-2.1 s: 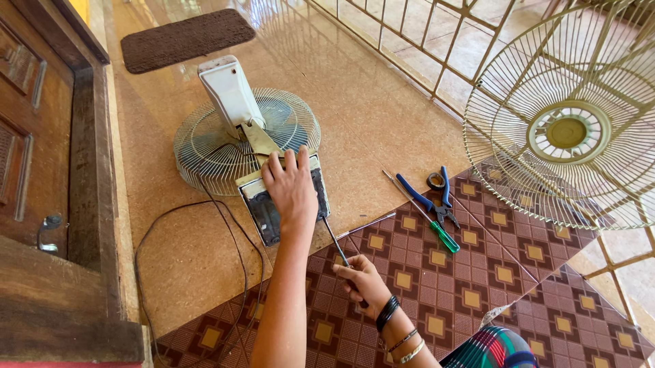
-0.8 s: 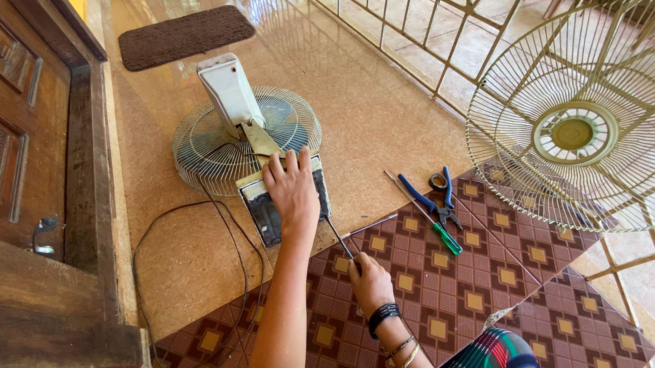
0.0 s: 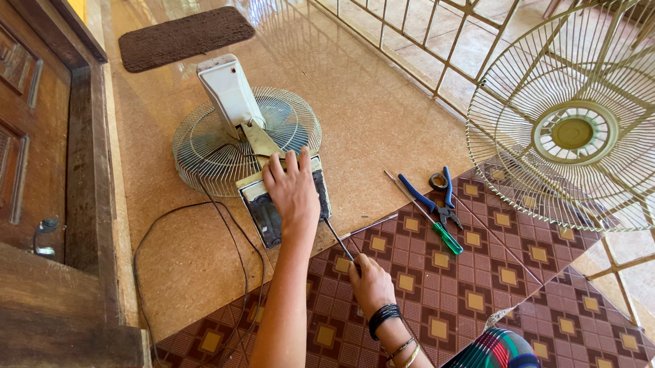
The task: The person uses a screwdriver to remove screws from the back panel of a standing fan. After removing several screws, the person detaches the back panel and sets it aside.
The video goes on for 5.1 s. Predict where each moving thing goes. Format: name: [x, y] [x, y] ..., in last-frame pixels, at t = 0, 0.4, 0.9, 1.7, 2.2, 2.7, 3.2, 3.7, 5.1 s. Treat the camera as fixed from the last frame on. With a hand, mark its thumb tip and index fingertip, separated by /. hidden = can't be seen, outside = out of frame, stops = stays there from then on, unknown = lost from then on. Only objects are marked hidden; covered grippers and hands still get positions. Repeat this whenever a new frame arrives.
white table fan with blue blades: [252, 142] [252, 141] [253, 143] [268, 147] [266, 136] [254, 145] [250, 149] [242, 147] [242, 147]
black-handled screwdriver: [350, 257] [349, 256] [346, 261] [382, 244] [380, 239] [381, 241] [385, 237] [380, 238] [382, 227]
left hand: [298, 176]/[299, 145] [298, 177]/[300, 146] [305, 183]/[300, 147] [332, 193]/[310, 162] [326, 180]/[301, 149] [267, 202]/[245, 191] [284, 212]/[259, 200] [283, 253]/[266, 240] [330, 158]/[307, 142]
right hand: [351, 263]/[358, 266] [351, 263]/[357, 266] [344, 269]/[348, 273] [381, 258]/[384, 259] [378, 250]/[382, 253] [379, 251]/[382, 254] [383, 248]/[384, 251] [378, 252]/[380, 253] [380, 238]/[385, 239]

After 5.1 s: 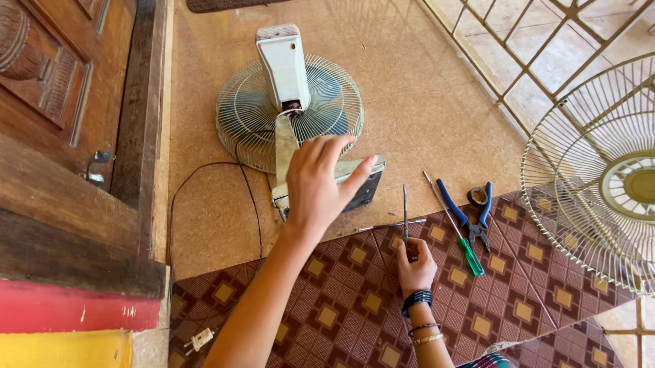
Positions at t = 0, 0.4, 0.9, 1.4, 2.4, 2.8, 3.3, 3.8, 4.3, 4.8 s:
white table fan with blue blades: [290, 125] [290, 122] [291, 122] [288, 116] [290, 128] [288, 128] [293, 129] [302, 148] stops
black-handled screwdriver: [406, 231] [410, 233] [406, 233] [422, 238] [437, 245] stops
thin metal rod tool: [391, 225] [391, 225] [391, 225] [391, 225] [408, 219] [406, 222] [423, 232] stops
left hand: [371, 165]/[351, 142] [371, 186]/[344, 155] [373, 189]/[346, 162] [308, 133]/[289, 132] [304, 147]/[269, 143] [304, 147]/[268, 149] [312, 152]/[293, 165] [329, 157]/[317, 181] [298, 103]/[250, 87] [295, 105]/[246, 70]
right hand: [401, 243]/[407, 244] [408, 239]/[413, 239] [405, 240]/[409, 240] [419, 241]/[426, 238] [386, 236]/[390, 231] [404, 238]/[406, 233] [409, 242]/[409, 236] [410, 240]/[410, 234] [376, 244]/[398, 231] [373, 245]/[395, 232]

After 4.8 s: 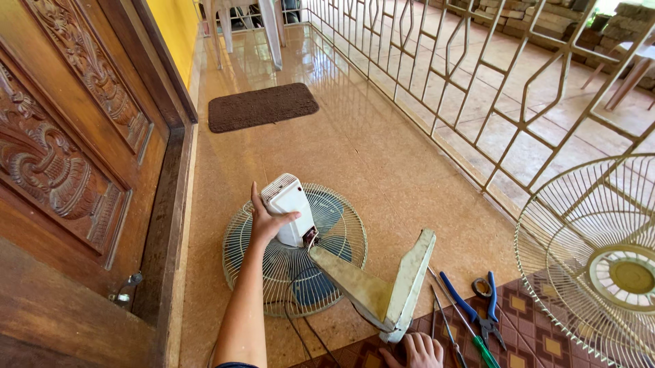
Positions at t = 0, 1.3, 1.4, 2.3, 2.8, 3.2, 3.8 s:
white table fan with blue blades: [309, 250] [314, 290] [320, 294] [318, 294] [314, 300] [316, 303] [301, 304]
green-handled screwdriver: [468, 327] [468, 327] [477, 343] [515, 336] [487, 340] [447, 333] [315, 349]
left hand: [298, 214]/[252, 185] [314, 269]/[260, 264] [356, 307]/[327, 290] [376, 304]/[347, 279] [370, 289]/[349, 270] [278, 321]/[255, 314] [284, 296]/[237, 254]
right hand: [383, 350]/[405, 333] [442, 343]/[444, 336] [457, 344]/[461, 338] [550, 350]/[551, 348] [518, 347]/[517, 344] [435, 342]/[433, 332] [309, 363]/[303, 338]

